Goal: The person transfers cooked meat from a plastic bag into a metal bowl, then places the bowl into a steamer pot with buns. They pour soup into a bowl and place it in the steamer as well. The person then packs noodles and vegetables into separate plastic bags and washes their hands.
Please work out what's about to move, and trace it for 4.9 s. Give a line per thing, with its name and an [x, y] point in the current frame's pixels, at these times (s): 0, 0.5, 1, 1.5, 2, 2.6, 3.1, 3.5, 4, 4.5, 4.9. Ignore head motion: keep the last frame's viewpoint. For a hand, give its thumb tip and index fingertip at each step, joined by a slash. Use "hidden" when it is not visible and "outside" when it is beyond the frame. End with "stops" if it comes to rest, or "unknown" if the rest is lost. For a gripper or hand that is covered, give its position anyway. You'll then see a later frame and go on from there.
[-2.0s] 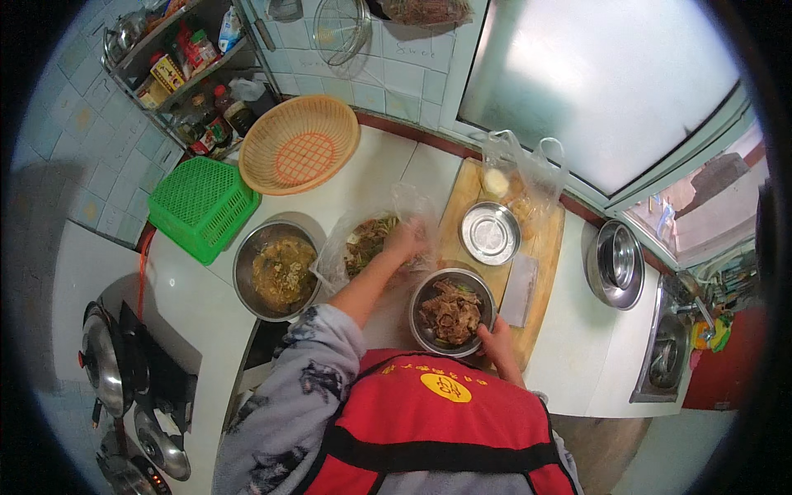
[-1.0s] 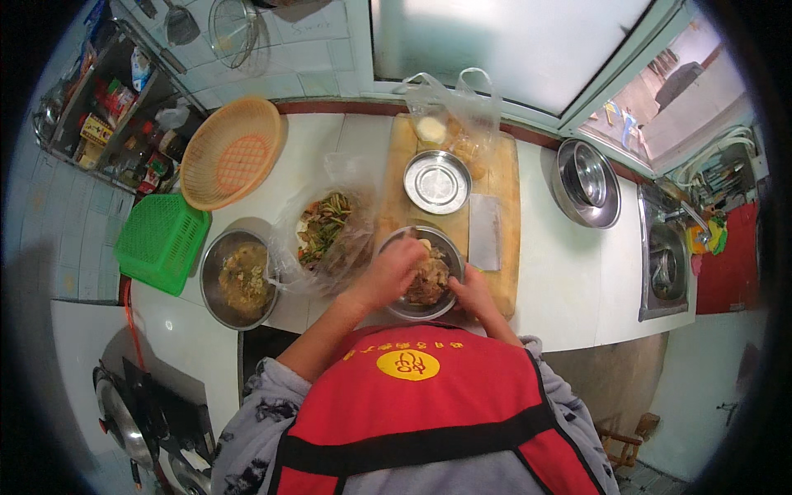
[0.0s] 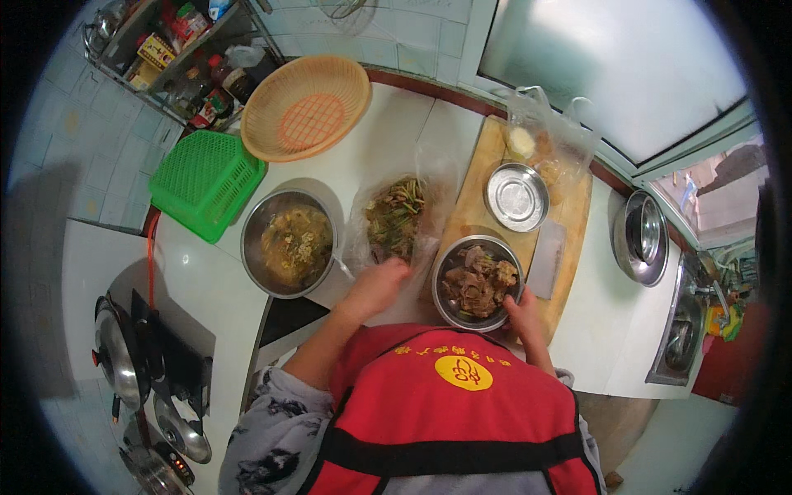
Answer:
medium steel bowl: [478, 283] [479, 283] [476, 282] [475, 282] [476, 281] [475, 281] [473, 280] [475, 280] [475, 284] [478, 311] [437, 361]
large piece of cooked meat: hidden hidden hidden [392, 248] [395, 247] [385, 245] [406, 235] [478, 278] [491, 287] [488, 324] hidden
left hand: [397, 281]/[408, 274] [398, 254]/[392, 243] [385, 248]/[376, 230] [379, 245]/[367, 223] [393, 268]/[378, 243] [380, 239]/[370, 221] [404, 221]/[405, 203] [467, 275]/[465, 251] [479, 303]/[490, 276] [465, 343]/[486, 326] [449, 386]/[450, 373]
right hand: [507, 297]/[510, 284] [508, 298]/[510, 286] [507, 295]/[509, 284] [506, 294]/[508, 282] [504, 294]/[507, 282] [505, 293]/[506, 281] [503, 293]/[506, 280] [499, 291]/[501, 277] [502, 301]/[507, 291] [508, 324]/[508, 309] [475, 350]/[472, 337]

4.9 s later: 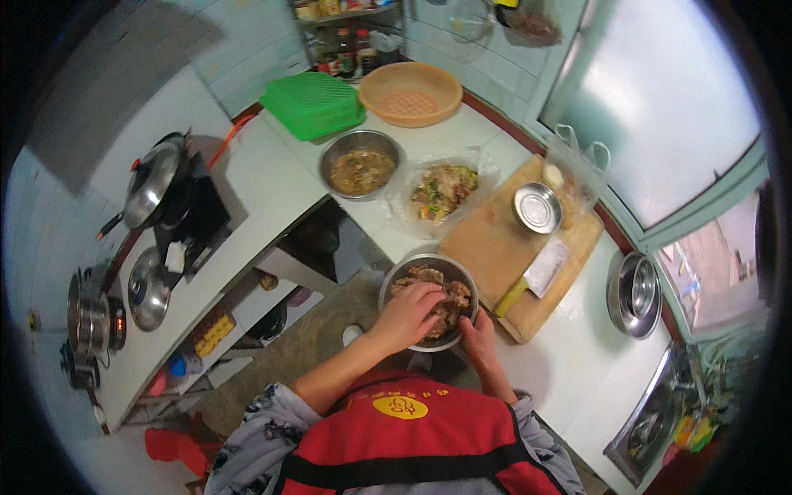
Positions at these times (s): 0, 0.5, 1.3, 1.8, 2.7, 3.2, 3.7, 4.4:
medium steel bowl: [429, 302] [270, 354] [142, 376] [125, 344] [75, 308] [76, 308] [76, 308] hidden
left hand: [435, 315]/[442, 296] [232, 361]/[219, 366] [129, 395]/[126, 398] [118, 356]/[113, 353] [91, 387]/[84, 381] [95, 368]/[90, 361] [112, 343]/[110, 337] [210, 327]/[214, 319]
right hand: [462, 319]/[464, 309] [320, 345]/[321, 334] [164, 354]/[165, 346] [146, 323]/[147, 321] [89, 289]/[92, 289] [76, 299]/[81, 295] [180, 352]/[187, 348] [347, 483]/[353, 472]

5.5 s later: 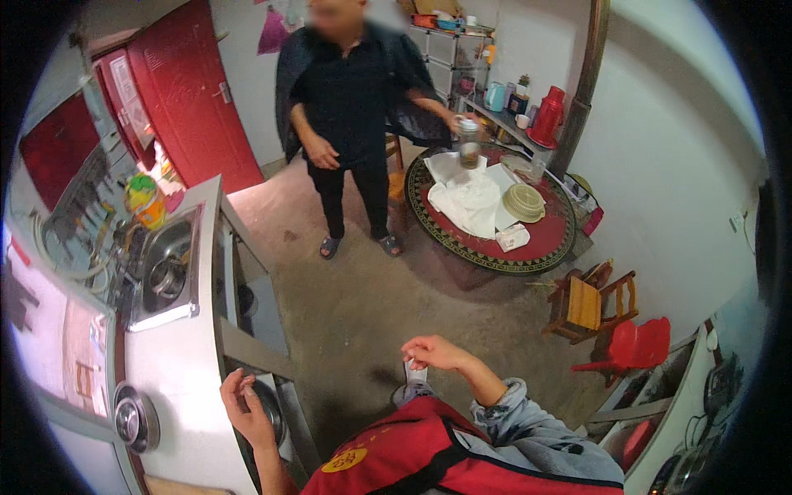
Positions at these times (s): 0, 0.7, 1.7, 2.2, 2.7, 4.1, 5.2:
metal-framed cabinet door: hidden [442, 49] [442, 49] [442, 49] [442, 49] [435, 46] [426, 35]
left hand: [246, 388]/[239, 373] [373, 202]/[377, 185] [342, 105]/[342, 99] [335, 94]/[336, 89] [331, 76]/[332, 73] [371, 54]/[373, 52] [377, 56]/[379, 54]
right hand: [409, 352]/[402, 351] [451, 234]/[447, 238] [389, 130]/[387, 131] [384, 114]/[383, 116] [371, 94]/[371, 95] [417, 43]/[418, 41] [453, 56]/[458, 58]

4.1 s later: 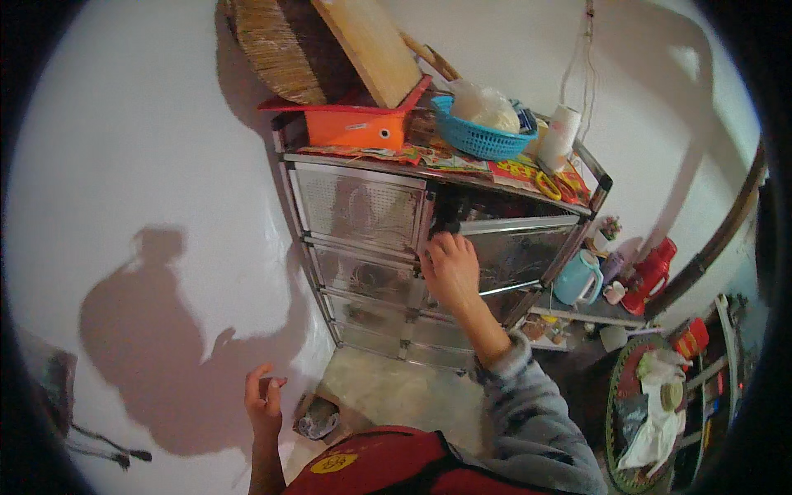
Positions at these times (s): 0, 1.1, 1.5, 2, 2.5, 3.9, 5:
metal-framed cabinet door: [510, 254] [569, 275] [569, 275] [569, 275] [569, 275] [569, 275] hidden
small shiny steel bowl: hidden [477, 222] [522, 228] [527, 247] [527, 247] hidden hidden
white ceramic bowl: hidden hidden [477, 223] [477, 223] [476, 228] [525, 438] hidden
left hand: [272, 384]/[269, 369] [276, 354]/[271, 339] [303, 336]/[302, 324] [321, 323]/[321, 312] [305, 342]/[305, 331] [459, 458]/[468, 445] outside
right hand: [428, 258]/[430, 249] [477, 221]/[487, 222] [515, 246]/[526, 242] [494, 254]/[503, 254] [477, 244]/[472, 244] [510, 455]/[497, 442] unknown

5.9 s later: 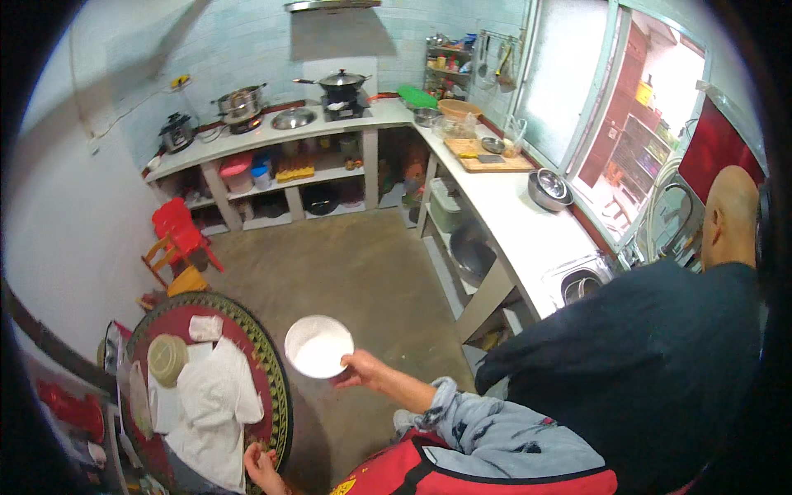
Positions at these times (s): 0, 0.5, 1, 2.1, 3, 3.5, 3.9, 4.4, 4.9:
white ceramic bowl: [319, 346] [560, 236] [512, 212] [454, 127] [437, 124] [427, 118] [418, 120] stops
large steel basin: [427, 116] [427, 116] [427, 116] [427, 116] [424, 121] [404, 99] [401, 100] [408, 101] [411, 100]
left hand: [263, 452]/[254, 444] [329, 308]/[326, 297] [340, 199]/[341, 192] [381, 129]/[381, 128] [416, 133]/[419, 141] [396, 112]/[398, 116] [394, 114]/[396, 118] [399, 114]/[400, 116] [401, 111]/[402, 113]
right hand: [342, 361]/[333, 360] [560, 252]/[552, 248] [515, 232]/[509, 231] [459, 141]/[456, 143] [439, 134]/[443, 138] [433, 128]/[433, 132] [423, 128]/[424, 135] stops

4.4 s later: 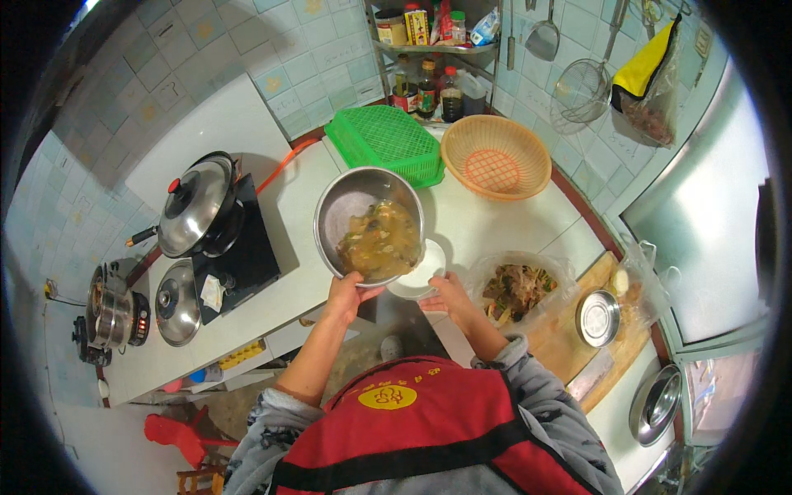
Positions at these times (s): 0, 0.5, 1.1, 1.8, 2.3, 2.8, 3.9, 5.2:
large steel basin: [369, 226] [377, 227] [383, 228] [394, 224] [399, 218] [410, 225] [394, 234] [335, 232]
left hand: [361, 276]/[364, 261] [363, 273]/[366, 258] [363, 276]/[361, 258] [360, 273]/[352, 250] [353, 266]/[343, 240] [352, 261]/[349, 242] [335, 260]/[329, 245] [351, 283]/[351, 271]

